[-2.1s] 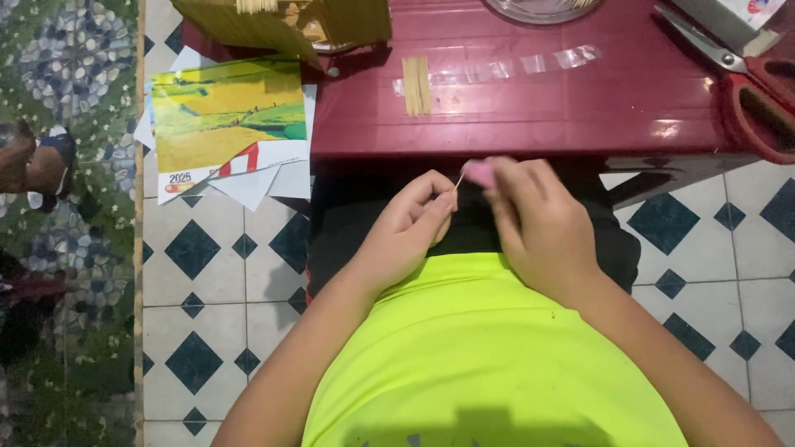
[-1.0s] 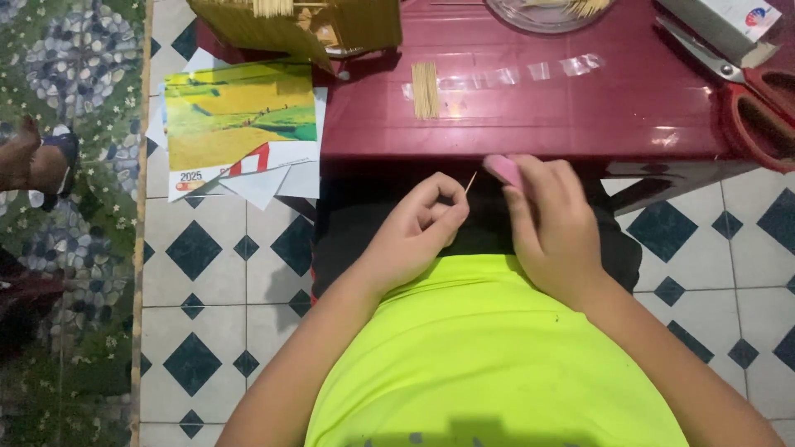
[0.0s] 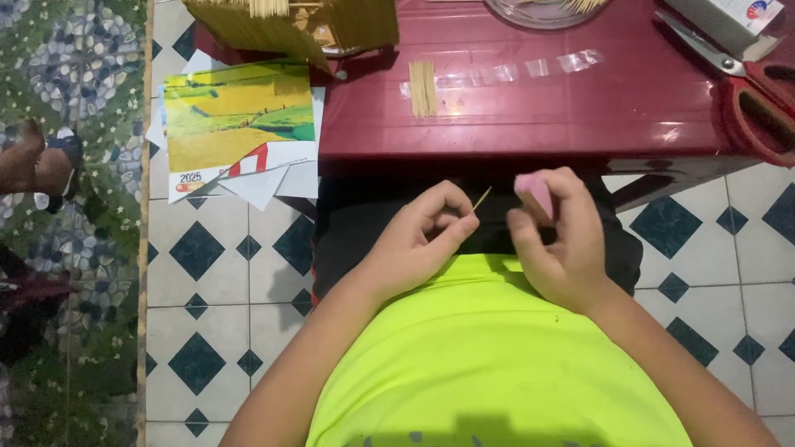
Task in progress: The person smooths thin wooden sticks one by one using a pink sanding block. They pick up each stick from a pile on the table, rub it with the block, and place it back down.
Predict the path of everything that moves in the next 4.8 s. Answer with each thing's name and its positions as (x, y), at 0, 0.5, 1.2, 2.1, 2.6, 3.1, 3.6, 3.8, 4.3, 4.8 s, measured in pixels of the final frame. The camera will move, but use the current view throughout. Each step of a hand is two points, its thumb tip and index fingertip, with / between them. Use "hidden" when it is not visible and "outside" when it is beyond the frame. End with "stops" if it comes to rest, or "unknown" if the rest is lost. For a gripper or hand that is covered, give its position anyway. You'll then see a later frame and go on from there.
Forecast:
pink sanding block: (533, 194) (516, 221) (486, 187) (509, 173) (509, 172) (496, 175) (490, 181) (481, 194) stops
thin wooden stick: (477, 205) (456, 216) (464, 198) (475, 191) (477, 189) (473, 193) (472, 194) (477, 180) stops
left hand: (470, 220)/(474, 220) (474, 218)/(476, 216) (458, 207)/(476, 216) stops
right hand: (516, 206)/(524, 180) (487, 225)/(481, 226) (493, 208)/(499, 181) (510, 193)/(515, 163) (507, 193)/(509, 166) (496, 196)/(501, 172) (491, 198)/(492, 175) (488, 208)/(494, 186) (492, 216)/(493, 189) (493, 215)/(491, 181)

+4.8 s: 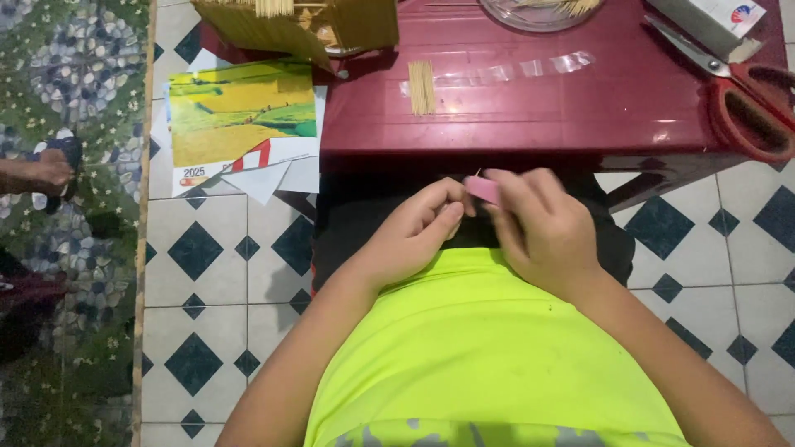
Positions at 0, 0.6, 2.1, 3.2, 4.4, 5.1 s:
pink sanding block: (482, 189) (531, 185) (536, 201) (453, 12) outside outside
thin wooden stick: (476, 175) (483, 197) hidden hidden (465, 5) (465, 5)
left hand: (459, 205)/(476, 213) (469, 214)/(491, 218) (431, 198)/(444, 209) (428, 194)/(438, 207) (428, 194)/(440, 205) (437, 195)/(449, 203)
right hand: (492, 208)/(490, 175) (523, 190)/(531, 165) (522, 190)/(518, 193) (465, 29)/(487, 24) outside (510, 35)/(519, 30)

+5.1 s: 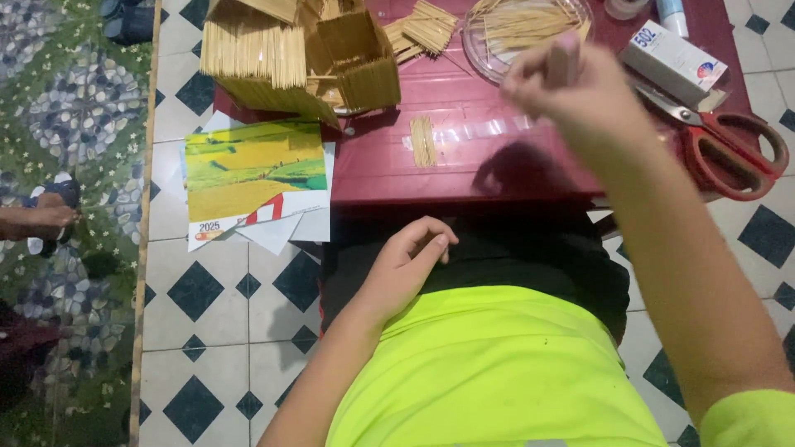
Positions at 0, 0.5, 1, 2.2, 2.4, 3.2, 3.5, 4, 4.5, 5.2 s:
pink sanding block: (564, 60) (514, 247) outside (504, 281) (489, 236) (468, 227) (496, 209) (492, 216) (486, 218) (485, 213)
left hand: (443, 239)/(455, 245) (463, 249)/(480, 243) (460, 242)/(479, 244) (455, 242)/(483, 237) (453, 241)/(480, 242) (452, 241)/(466, 263) stops
right hand: (503, 96)/(511, 92) (476, 231)/(460, 222) outside/(464, 417) (477, 297)/(495, 267) (494, 255)/(497, 227) (475, 243)/(476, 221) (495, 223)/(498, 207) (491, 234)/(487, 207) (491, 237)/(493, 210) (486, 230)/(488, 208)

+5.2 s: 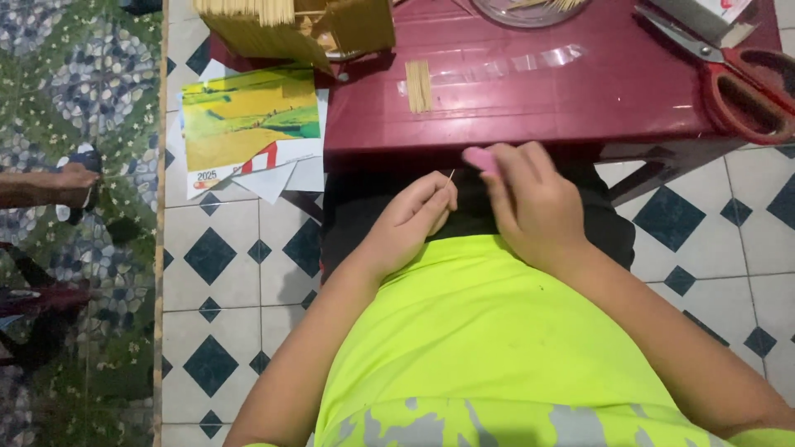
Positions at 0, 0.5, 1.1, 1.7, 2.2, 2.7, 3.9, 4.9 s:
pink sanding block: (481, 159) (491, 158) (474, 182) (471, 169) (460, 180) (465, 178) (488, 166) (483, 171)
left hand: (445, 191)/(462, 207) (447, 192)/(464, 206) (446, 196)/(467, 201) (448, 197)/(468, 200) (453, 195)/(476, 192) (447, 194)/(467, 192) (456, 187)/(465, 196) (457, 189)/(467, 201)
right hand: (482, 177)/(485, 154) (489, 175)/(491, 149) (474, 197)/(470, 173) (475, 190)/(478, 167) (469, 194)/(466, 173) (475, 196)/(476, 170) (494, 182)/(486, 159) (490, 185)/(489, 163)

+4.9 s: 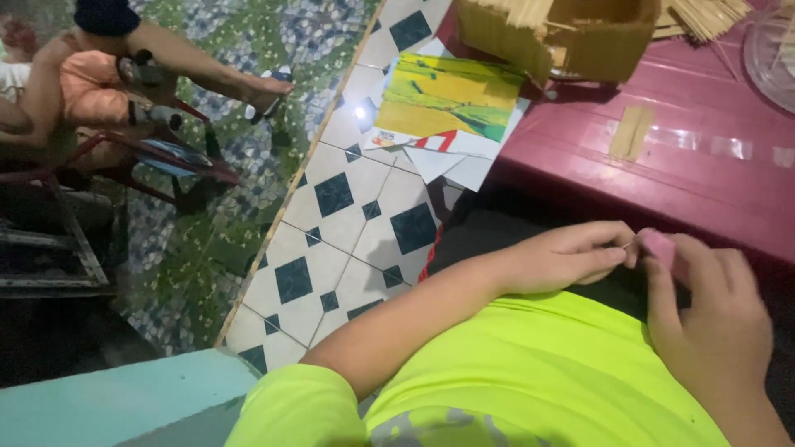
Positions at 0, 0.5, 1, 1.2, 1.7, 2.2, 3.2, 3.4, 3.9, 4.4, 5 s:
pink sanding block: (657, 246) (663, 254) (662, 259) (686, 254) (713, 256) (694, 240) (720, 213) (722, 209) (729, 204) stops
thin wooden stick: (630, 243) (640, 240) (651, 236) (644, 243) (651, 238) (646, 228) (621, 220) (613, 220) (605, 224) (610, 224) (656, 144)
left hand: (627, 253)/(629, 270) (632, 258)/(639, 272) (635, 254)/(653, 266) (636, 254)/(651, 270) (637, 253)/(655, 267) (625, 238)/(653, 253) (603, 234)/(613, 253) (598, 234)/(604, 253) (597, 234)/(605, 249) (601, 230)/(613, 246) (614, 204)/(615, 212)
right hand: (656, 264)/(669, 242) (660, 267)/(674, 246) (658, 281)/(678, 272) (689, 276)/(713, 255) (704, 266)/(733, 253) (690, 261)/(712, 235) (722, 231)/(750, 211) (713, 224)/(740, 182) (589, 260)/(628, 204) (596, 257)/(638, 201) (651, 179)/(669, 119)

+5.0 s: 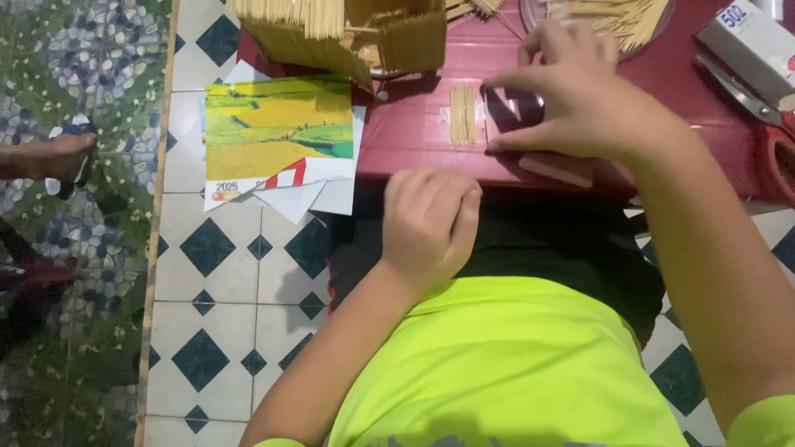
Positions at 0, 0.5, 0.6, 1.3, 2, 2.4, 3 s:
left hand: (473, 194)/(476, 198) (456, 155)/(469, 123) (457, 154)/(470, 124) (455, 156)/(475, 126) (456, 156)/(476, 128) stops
right hand: (493, 151)/(486, 91) (481, 152)/(478, 88) (480, 149)/(478, 87) (484, 145)/(479, 87) (482, 141)/(474, 92) (482, 142)/(471, 90) (564, 20)/(547, 17)

